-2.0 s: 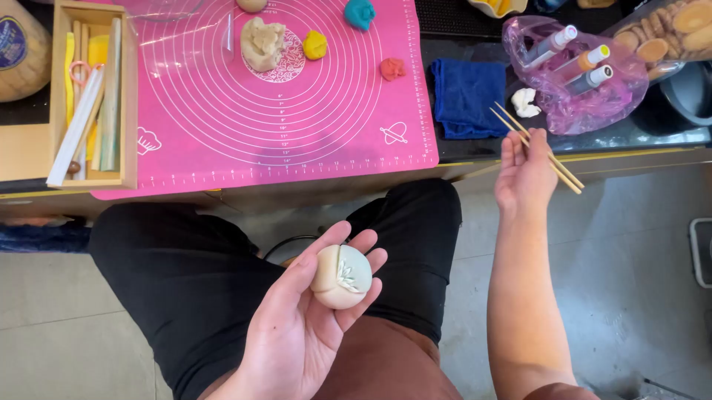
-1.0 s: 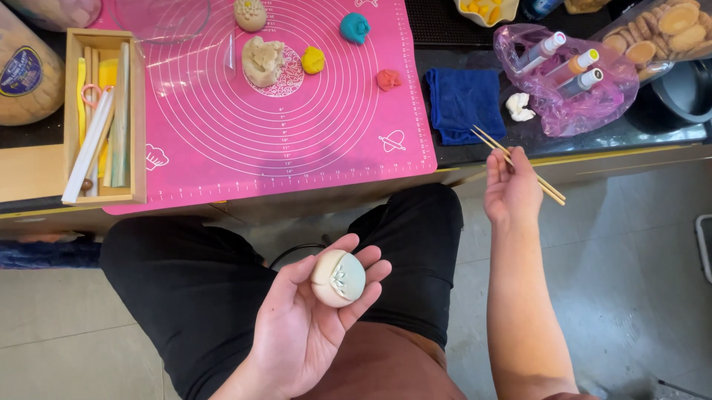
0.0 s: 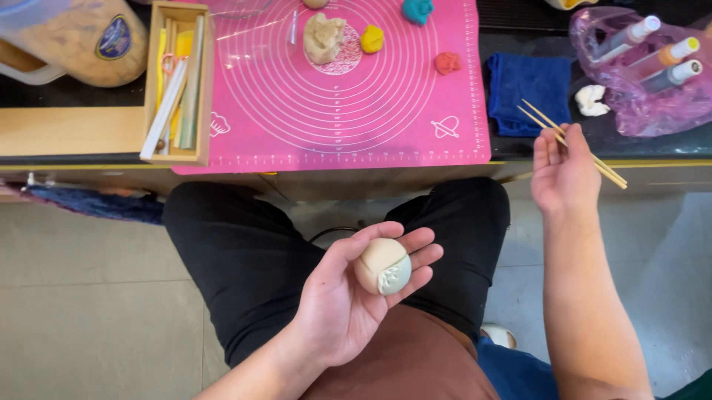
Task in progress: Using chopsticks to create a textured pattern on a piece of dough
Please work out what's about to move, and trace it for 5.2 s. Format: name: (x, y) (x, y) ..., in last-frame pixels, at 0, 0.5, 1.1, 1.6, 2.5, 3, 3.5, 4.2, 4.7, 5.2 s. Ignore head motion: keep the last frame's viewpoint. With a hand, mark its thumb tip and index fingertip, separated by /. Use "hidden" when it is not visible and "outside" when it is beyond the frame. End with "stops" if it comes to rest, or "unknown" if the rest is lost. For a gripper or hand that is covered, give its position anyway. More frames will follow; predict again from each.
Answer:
cream and pale green patterned dough ball: (383, 267) (375, 278) (373, 291) (374, 296) (378, 297) (378, 298) (377, 297) (375, 297) (341, 283) (347, 286)
pair of wooden chopsticks: (573, 144) (604, 191) (526, 332) (525, 339) (518, 339) (517, 339) (517, 337) (518, 337) (518, 336) (510, 331)
left hand: (369, 237)/(402, 230) (362, 244)/(399, 236) (358, 251)/(391, 254) (358, 256)/(396, 253) (362, 256)/(401, 255) (364, 256)/(402, 256) (363, 256)/(401, 255) (362, 256)/(401, 256) (313, 257)/(348, 243) (320, 258)/(355, 247)
right hand: (573, 126)/(565, 128) (615, 174)/(598, 179) (549, 333)/(524, 318) (543, 345)/(523, 325) (530, 342)/(514, 327) (528, 339)/(511, 325) (522, 331)/(509, 323) (530, 333)/(512, 324) (478, 322)/(469, 335) (466, 316)/(456, 309)

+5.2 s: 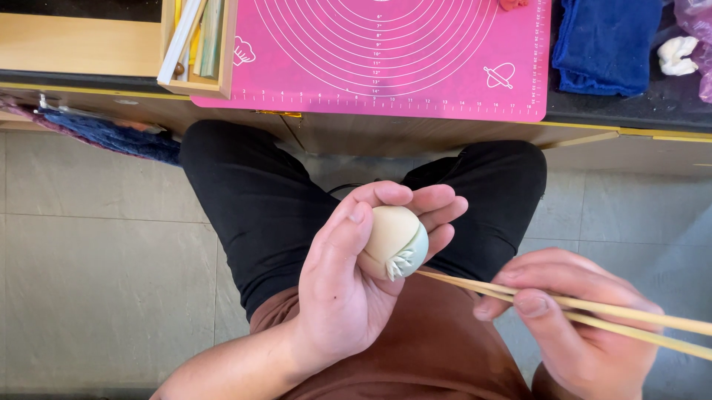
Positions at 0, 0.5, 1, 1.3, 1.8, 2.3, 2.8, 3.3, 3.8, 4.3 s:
cream and pale green patterned dough ball: (393, 242) (403, 246) (404, 245) (405, 246) (405, 246) (407, 249) (410, 250) (413, 252) (415, 255) (417, 257)
pair of wooden chopsticks: (567, 307) (578, 292) (573, 288) stops
left hand: (364, 209)/(404, 200) (375, 213)/(415, 204) (376, 214)/(417, 204) (376, 214)/(417, 204) (376, 219)/(416, 206) (380, 220)/(419, 208) (383, 220)/(422, 211) (385, 222)/(427, 212) (389, 225)/(430, 215) (390, 228)/(433, 217)
right hand: (517, 286)/(503, 278) (603, 283)/(580, 284) (590, 279)/(569, 276) (586, 279)/(563, 277) (581, 279)/(556, 278) (578, 279)/(551, 277) (580, 275)/(553, 271) (582, 271)/(553, 271) (587, 272)/(560, 273) (591, 275)/(565, 275)

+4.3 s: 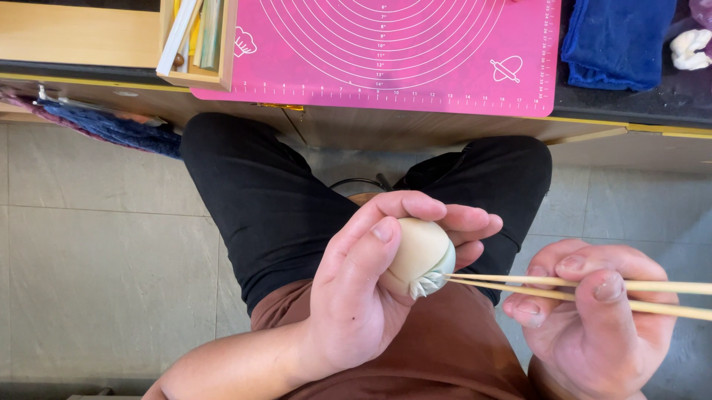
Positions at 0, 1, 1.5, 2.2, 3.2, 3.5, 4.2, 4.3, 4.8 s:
cream and pale green patterned dough ball: (419, 257) (419, 257) (421, 257) (420, 255) (415, 224) (426, 228) (436, 252) stops
pair of wooden chopsticks: (581, 289) (579, 299) (581, 297) (580, 297) (533, 238) (549, 229) (583, 305) stops
left hand: (393, 226)/(436, 216) (396, 226)/(437, 217) (398, 228)/(438, 218) (398, 224)/(438, 214) (387, 186)/(424, 164) (403, 197)/(444, 170) (410, 210)/(464, 196) stops
right hand: (599, 277)/(571, 276) (597, 290)/(571, 292) (601, 285)/(583, 290) (607, 286)/(586, 290) (558, 215)/(533, 224) (575, 208)/(548, 213) (625, 314)/(596, 298) (626, 315)/(595, 297) (616, 306)/(592, 297)

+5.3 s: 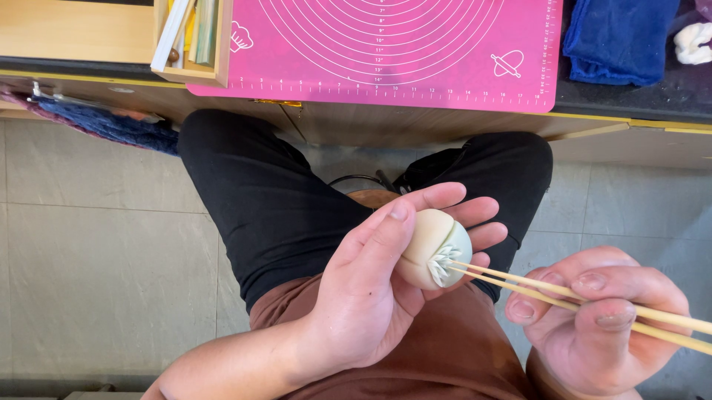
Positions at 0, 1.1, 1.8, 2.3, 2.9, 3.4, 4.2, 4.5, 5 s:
left hand: (405, 209)/(461, 191) (388, 212)/(435, 175) (389, 215)/(433, 179) (389, 216)/(433, 180) (393, 223)/(439, 186) (394, 227)/(441, 191) stops
right hand: (615, 304)/(591, 294) (609, 292)/(586, 285) (602, 291)/(577, 283) (599, 286)/(575, 281) (602, 275)/(572, 274) (603, 280)/(576, 280) (611, 291)/(591, 293) (610, 294)/(589, 294) (613, 292)/(595, 300)

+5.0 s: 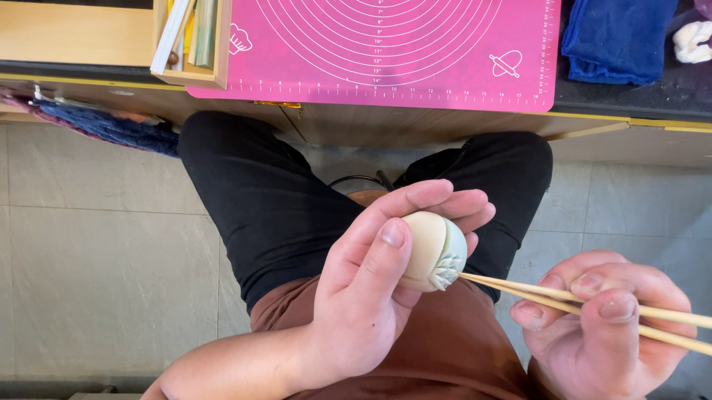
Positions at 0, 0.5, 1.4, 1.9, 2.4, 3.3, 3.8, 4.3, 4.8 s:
cream and pale green patterned dough ball: (432, 251) (430, 249) (427, 241) (424, 235) (430, 229) (433, 238) stops
pair of wooden chopsticks: (586, 306) (586, 304) (599, 291) (589, 286) (558, 249) (586, 299) stops
left hand: (399, 229)/(443, 190) (397, 229)/(443, 189) (396, 207)/(450, 185) (392, 192)/(435, 170) (399, 197)/(444, 169) (400, 205)/(451, 183) stops
right hand: (613, 292)/(596, 300) (613, 294)/(596, 298) (652, 287)/(614, 279) (625, 277)/(592, 271) (591, 225)/(559, 236) (611, 302)/(588, 287) (609, 300)/(586, 286) (604, 299)/(584, 285) (617, 303)/(590, 287)

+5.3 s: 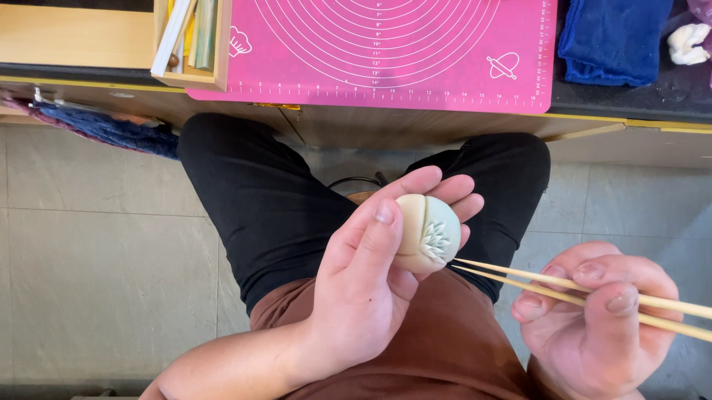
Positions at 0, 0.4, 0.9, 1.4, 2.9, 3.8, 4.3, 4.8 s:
right hand: (617, 291)/(590, 281) (606, 287)/(583, 278) (597, 284)/(571, 277) (594, 272)/(569, 271) (595, 271)/(575, 273) (599, 275)/(581, 276) (599, 270)/(577, 277) (602, 275)/(587, 280)

